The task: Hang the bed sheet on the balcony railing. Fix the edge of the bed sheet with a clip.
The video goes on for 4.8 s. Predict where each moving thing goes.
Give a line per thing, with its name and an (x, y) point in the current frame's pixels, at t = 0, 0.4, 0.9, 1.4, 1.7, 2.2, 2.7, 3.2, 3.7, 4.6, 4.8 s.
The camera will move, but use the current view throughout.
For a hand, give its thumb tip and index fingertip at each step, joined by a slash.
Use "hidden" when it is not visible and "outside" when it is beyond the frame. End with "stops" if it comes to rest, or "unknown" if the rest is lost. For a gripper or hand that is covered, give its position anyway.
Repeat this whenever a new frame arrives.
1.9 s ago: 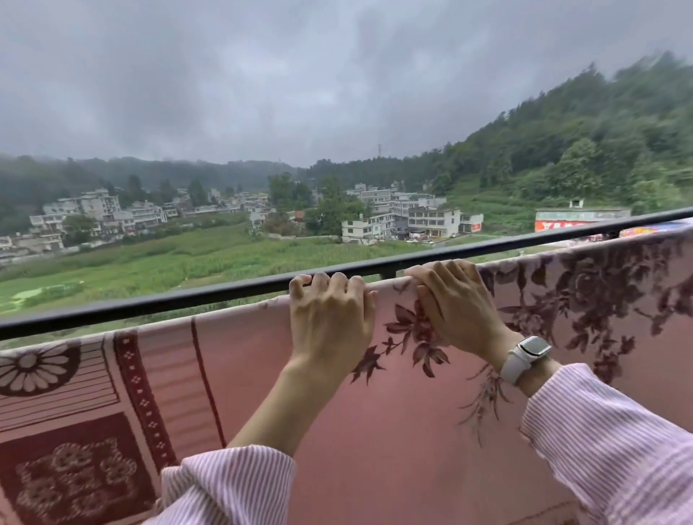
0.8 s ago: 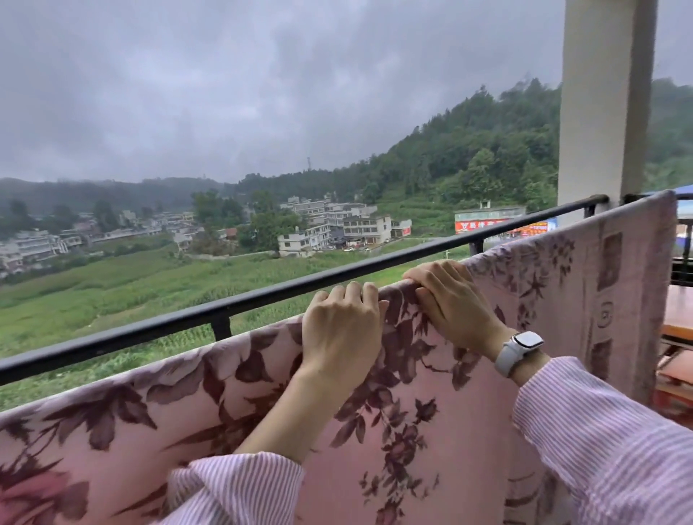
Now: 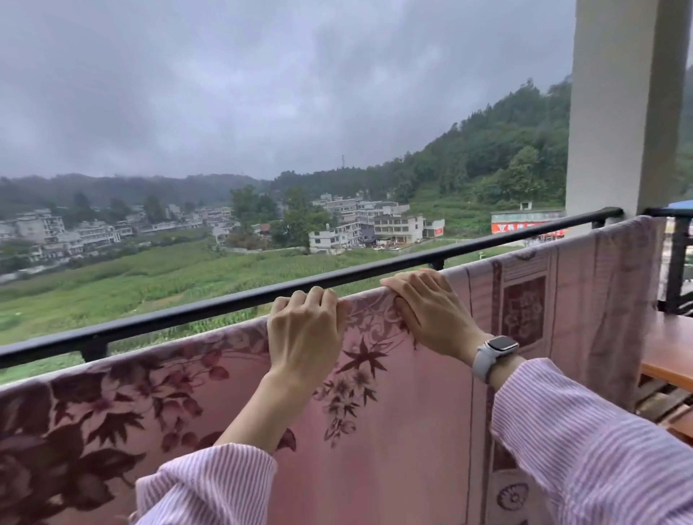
pink floral bed sheet: (368, 422) (428, 383) (494, 341) (526, 340) (535, 339) (553, 320) (541, 289) (588, 287) (591, 279) (630, 367) (630, 367)
left hand: (342, 297)/(325, 313) (427, 271)/(411, 290) (522, 261)/(511, 265) (559, 241)/(543, 236) (575, 237)/(555, 232) (594, 229)/(576, 231) (622, 238)/(608, 230) (648, 227)/(633, 216) (657, 217)/(641, 206) outside outside
right hand: (393, 297)/(385, 283) (457, 270)/(447, 267) (541, 250)/(529, 239) (551, 240)/(552, 242) (577, 241)/(568, 236) (597, 228)/(586, 231) (647, 218)/(637, 212) (661, 219)/(657, 219) (652, 210)/(655, 211) outside outside

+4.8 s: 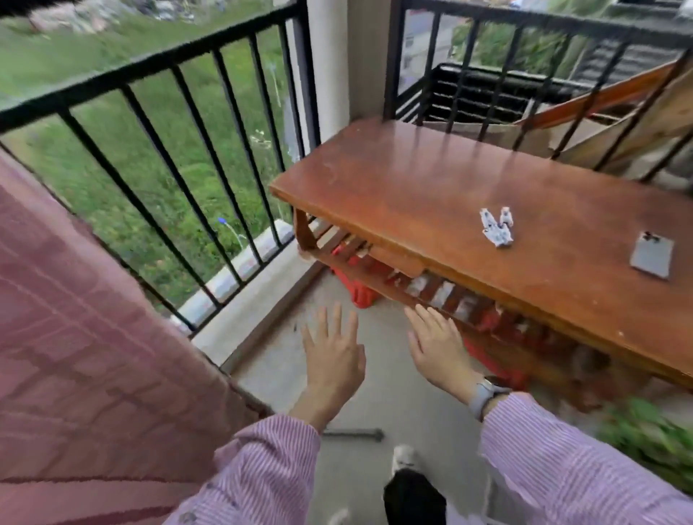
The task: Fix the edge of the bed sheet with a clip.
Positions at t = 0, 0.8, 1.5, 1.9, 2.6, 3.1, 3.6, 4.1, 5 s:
pink floral bed sheet: (92, 379) (92, 379) (92, 379) (92, 379) outside outside outside outside outside
white plastic clip: (494, 235) (493, 210) (368, 209) (289, 250) (102, 203) (125, 197) (134, 208) (141, 218) (133, 229)
left hand: (360, 369)/(350, 330) (460, 261)/(449, 244) (356, 230)/(347, 221) (256, 273)/(236, 275) (96, 258)/(65, 283) (85, 270)/(67, 275) (125, 242)/(93, 259) (127, 272)/(127, 269) (139, 273)/(141, 273)
right hand: (410, 327)/(409, 306) (488, 234)/(493, 231) (357, 248)/(342, 218) (281, 279)/(270, 264) (67, 245)/(57, 246) (80, 233)/(101, 228) (90, 235)/(110, 243) (108, 207)/(73, 211) (146, 209)/(127, 209)

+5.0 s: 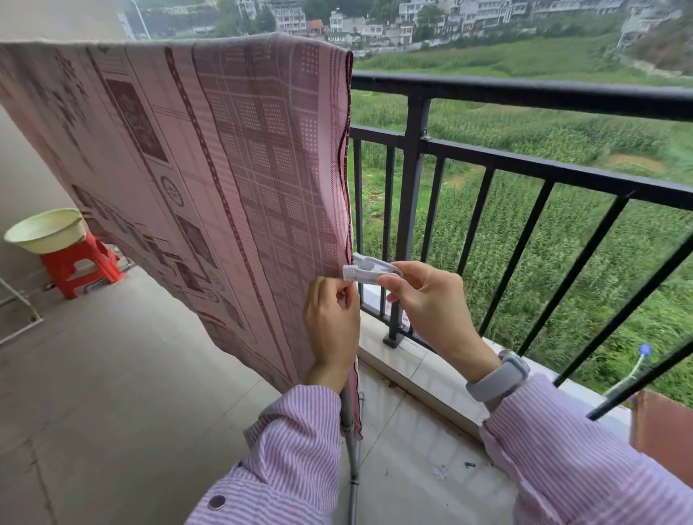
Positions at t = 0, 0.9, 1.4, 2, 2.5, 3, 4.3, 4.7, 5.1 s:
pink floral bed sheet: (206, 184) (327, 402) (327, 402) (327, 402) (327, 402) (242, 260) (242, 269) (256, 271) (262, 270)
white plastic clip: (370, 271) (353, 247) stops
white plastic clip: outside outside outside outside (490, 494) (364, 367) (383, 413) (370, 408) (367, 393)
left hand: (349, 287)/(348, 288) (391, 393)/(389, 369) outside outside (398, 442)/(396, 437) (338, 365)/(331, 370) (349, 371)/(349, 387) stops
right hand: (382, 272)/(384, 261) (429, 356)/(441, 327) outside outside (483, 507)/(490, 494) (349, 379)/(356, 361) (365, 420)/(375, 407) (371, 422)/(372, 400) (374, 408)/(375, 385)

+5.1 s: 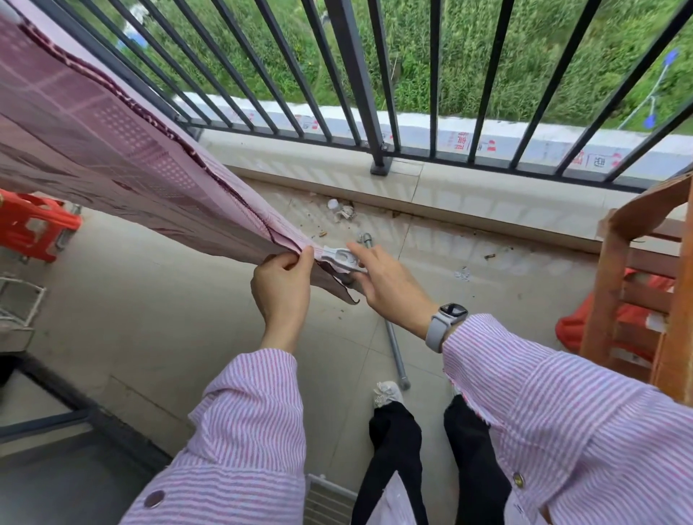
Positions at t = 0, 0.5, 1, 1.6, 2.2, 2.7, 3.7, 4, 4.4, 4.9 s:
pink floral bed sheet: (119, 152) (119, 156) (191, 23) stops
white plastic clip: (340, 259) (325, 257) (330, 267) (330, 267) (330, 267) (330, 267) hidden hidden hidden hidden
white plastic clip: outside outside outside outside outside (342, 337) outside outside outside outside
left hand: (306, 245)/(307, 274) (310, 242)/(311, 270) (333, 294)/(328, 273) outside outside (255, 353)/(254, 323) outside outside outside outside
right hand: (355, 272)/(349, 243) (335, 266)/(344, 263) (374, 284)/(383, 248) outside outside (317, 347)/(329, 313) outside outside outside outside

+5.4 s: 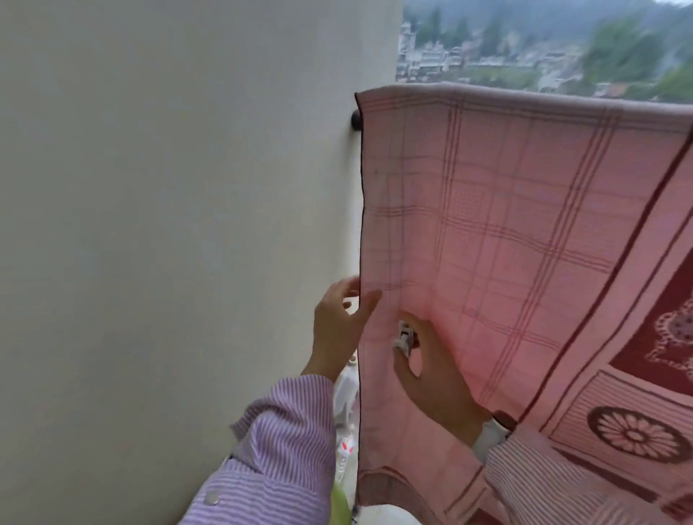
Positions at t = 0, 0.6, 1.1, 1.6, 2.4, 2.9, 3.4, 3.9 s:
pink floral bed sheet: (520, 281) (510, 288) (558, 299) (540, 298) (536, 278) (496, 326) (478, 333) (659, 366)
white plastic clip: (405, 339) (390, 271) (431, 281) (401, 287) (392, 266) (342, 220) (361, 242) (368, 243)
left hand: (376, 288)/(370, 279) (375, 304)/(378, 296) (401, 238)/(407, 240) (367, 251)/(381, 250) (368, 260)/(363, 257) (363, 262)/(366, 257) (361, 263)/(362, 259) (483, 432)/(480, 393)
right hand: (392, 345)/(394, 313) (359, 264)/(380, 266) (413, 270)/(415, 269) (393, 281)/(386, 248) (363, 273)/(372, 252) (328, 225)/(330, 200) (346, 242)/(339, 207) (557, 443)/(548, 406)

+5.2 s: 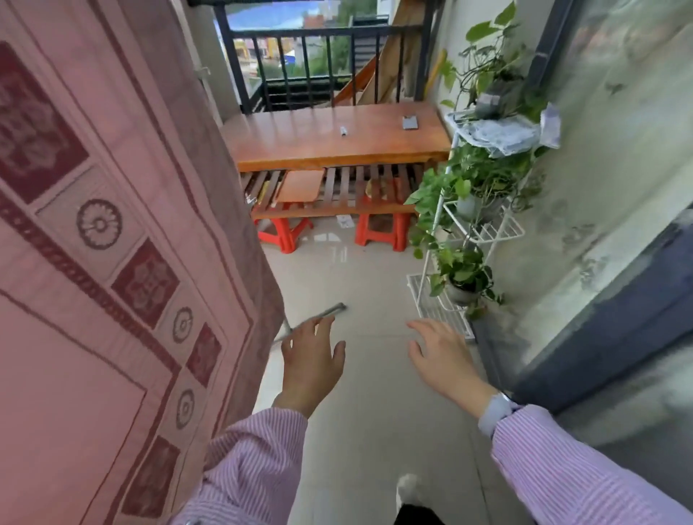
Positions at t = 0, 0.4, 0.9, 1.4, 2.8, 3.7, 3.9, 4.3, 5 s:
white plastic clip: (343, 131) (343, 131) (343, 131) (343, 131) (299, 223) hidden hidden hidden hidden
left hand: (340, 342)/(330, 317) (358, 194)/(351, 181) (336, 140)/(330, 133) (329, 138)/(323, 133) (322, 238)/(310, 249) unknown
right hand: (410, 340)/(407, 328) (396, 184)/(393, 191) (362, 133)/(361, 131) (346, 125)/(350, 126) (301, 218)/(294, 231) unknown

